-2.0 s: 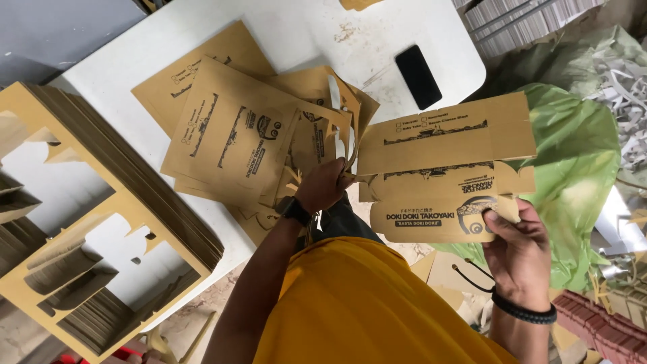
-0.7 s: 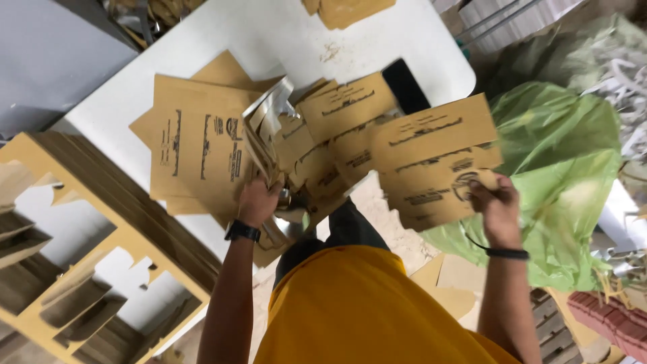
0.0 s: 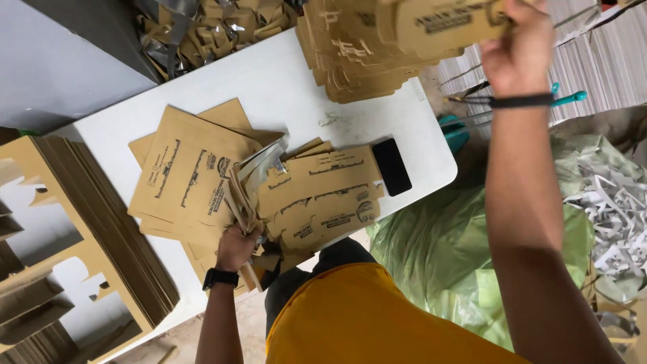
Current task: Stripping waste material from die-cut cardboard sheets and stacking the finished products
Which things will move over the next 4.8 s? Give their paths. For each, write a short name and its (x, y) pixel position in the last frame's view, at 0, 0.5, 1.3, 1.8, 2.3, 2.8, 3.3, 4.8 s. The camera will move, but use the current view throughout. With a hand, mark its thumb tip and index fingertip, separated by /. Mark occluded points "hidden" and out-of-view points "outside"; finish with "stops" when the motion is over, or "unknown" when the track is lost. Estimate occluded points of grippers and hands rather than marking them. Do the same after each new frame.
bunch of brown takoyaki box blanks: (445, 18) outside (400, 30) stops
bunch of brown takoyaki box blanks: (318, 197) (318, 197) (318, 197) (316, 194) (300, 196) (296, 201) (324, 178) hidden
bunch of die-cut cardboard sheets with waste borders: (202, 177) (208, 183) (202, 174) (202, 178) (198, 178) (193, 176) (197, 178) (190, 185)
left hand: (259, 226)/(259, 231) (266, 224)/(266, 225) (272, 220)/(265, 240) (259, 231)/(251, 248) (273, 208)/(259, 214) (267, 210)/(254, 206) (279, 228)/(273, 240) (265, 226)/(264, 225)
right hand: (499, 8)/outside outside (461, 48)/(497, 16) (342, 211)/(367, 193) (319, 217)/(341, 200) (323, 217)/(316, 219) (351, 213)/(341, 188) unknown

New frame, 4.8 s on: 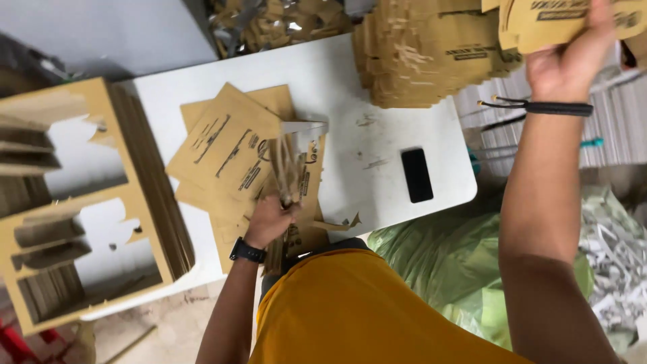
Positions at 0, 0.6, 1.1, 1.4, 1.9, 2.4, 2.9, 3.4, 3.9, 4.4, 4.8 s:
bunch of die-cut cardboard sheets with waste borders: (243, 152) (260, 171) (270, 169) (270, 171) (273, 172) (272, 170) (273, 173) (271, 166) (286, 168) (284, 169) (305, 210)
left hand: (303, 204)/(300, 204) (339, 225)/(338, 215) (341, 217)/(341, 210) (336, 212)/(339, 207) (325, 197)/(324, 190) (350, 211)/(344, 202) (273, 168)/(271, 167) (350, 189)/(347, 174) (353, 198)/(353, 192) (334, 153)/(337, 159) (294, 92)/(293, 93)

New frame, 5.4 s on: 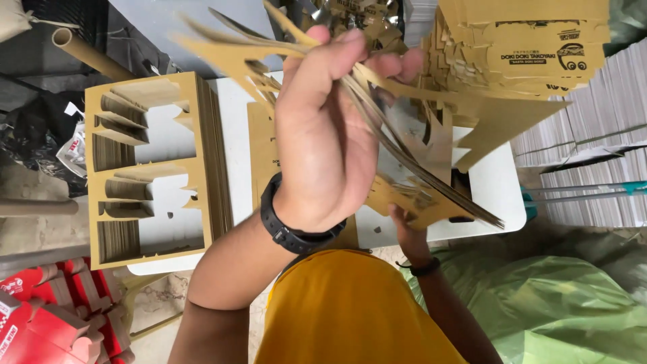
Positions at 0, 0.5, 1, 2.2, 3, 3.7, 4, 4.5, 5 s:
bunch of die-cut cardboard sheets with waste borders: (404, 162) (372, 167) (369, 170) (343, 188) (336, 200) (332, 204) (332, 205) (334, 216) (335, 208)
left hand: (358, 47)/(334, 70) (224, 62)/(227, 63) (235, 169)/(257, 161) (323, 208)/(298, 179) (339, 211)/(323, 185) (327, 207)/(324, 197) (328, 210)/(322, 199) (325, 212)/(322, 198) (324, 203)/(317, 208)
right hand: (390, 204)/(396, 211) (413, 194)/(420, 194) (404, 172)/(419, 175) (359, 183)/(368, 174) (408, 237)/(445, 211) (414, 235)/(427, 222) (411, 238)/(427, 235) (409, 248)/(428, 249) (420, 250)/(424, 234)

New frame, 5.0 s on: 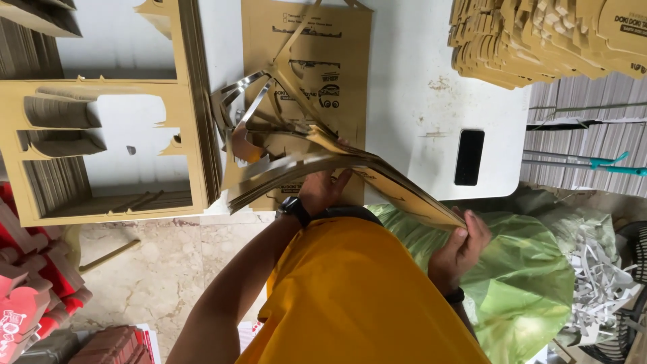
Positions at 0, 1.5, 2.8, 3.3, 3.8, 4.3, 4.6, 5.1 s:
bunch of die-cut cardboard sheets with waste borders: (369, 170) (375, 166) (389, 160) (379, 115) (366, 144) (347, 128) (327, 142) (322, 143)
left hand: (357, 163)/(345, 166) (353, 159)/(349, 140) (364, 147)/(354, 138) (368, 63)/(368, 46) (350, 88)/(356, 85) (331, 98)/(335, 86) (266, 170)/(263, 166) (277, 191)/(267, 179)
right hand: (462, 229)/(467, 212) (449, 214)/(495, 213) (448, 199)/(456, 193) (447, 161)/(443, 160) (434, 170)/(433, 170) (394, 166)/(390, 160) (371, 176)/(372, 172) (368, 182)/(386, 181)

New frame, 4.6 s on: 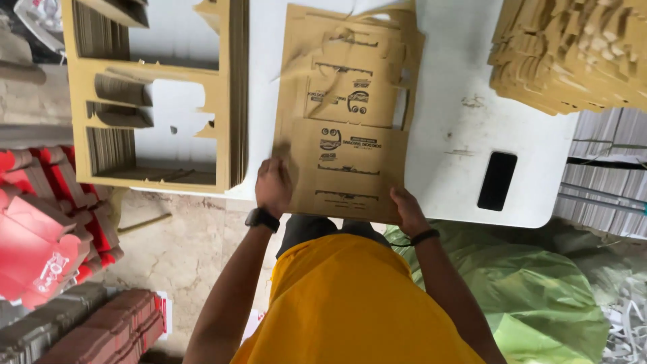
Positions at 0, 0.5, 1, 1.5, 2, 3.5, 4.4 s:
bunch of die-cut cardboard sheets with waste borders: (349, 147) (344, 147) (346, 151) (342, 150) (344, 146) (330, 148) (331, 143)
left hand: (286, 165)/(285, 161) (295, 187)/(288, 175) (301, 186)/(295, 184) (302, 186)/(293, 175) (311, 200)/(294, 198) (274, 199)/(286, 197) (337, 212)/(325, 214)
right hand: (388, 186)/(391, 183) (384, 191)/(403, 193) (341, 192)/(345, 193) (309, 192)/(313, 203) (305, 194)/(320, 203) (314, 206)/(332, 211) (311, 204)/(331, 210)

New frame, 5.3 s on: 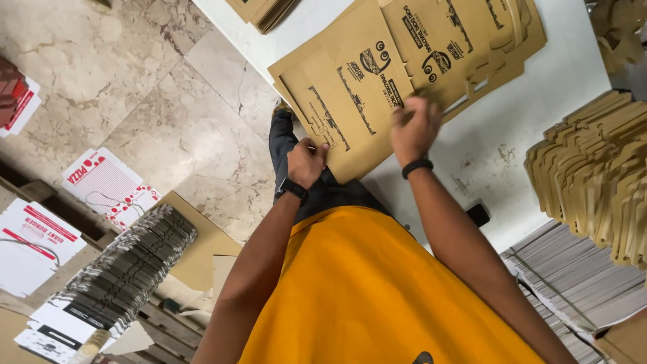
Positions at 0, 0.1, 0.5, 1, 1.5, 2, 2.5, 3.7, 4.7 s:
left hand: (324, 143)/(318, 146) (323, 141)/(316, 145) (328, 144)/(318, 144) (328, 142)/(319, 145) (328, 143)/(322, 151) (328, 145)/(319, 152) (338, 145)/(327, 150) (346, 165)/(378, 149) (340, 152)/(396, 140)
right hand: (393, 111)/(405, 104) (360, 131)/(367, 133) (332, 156)/(340, 162) (330, 152)/(341, 159) (333, 148)/(341, 157) (327, 148)/(341, 157) (345, 146)/(344, 155) (349, 173)/(326, 176) (362, 173)/(333, 176)

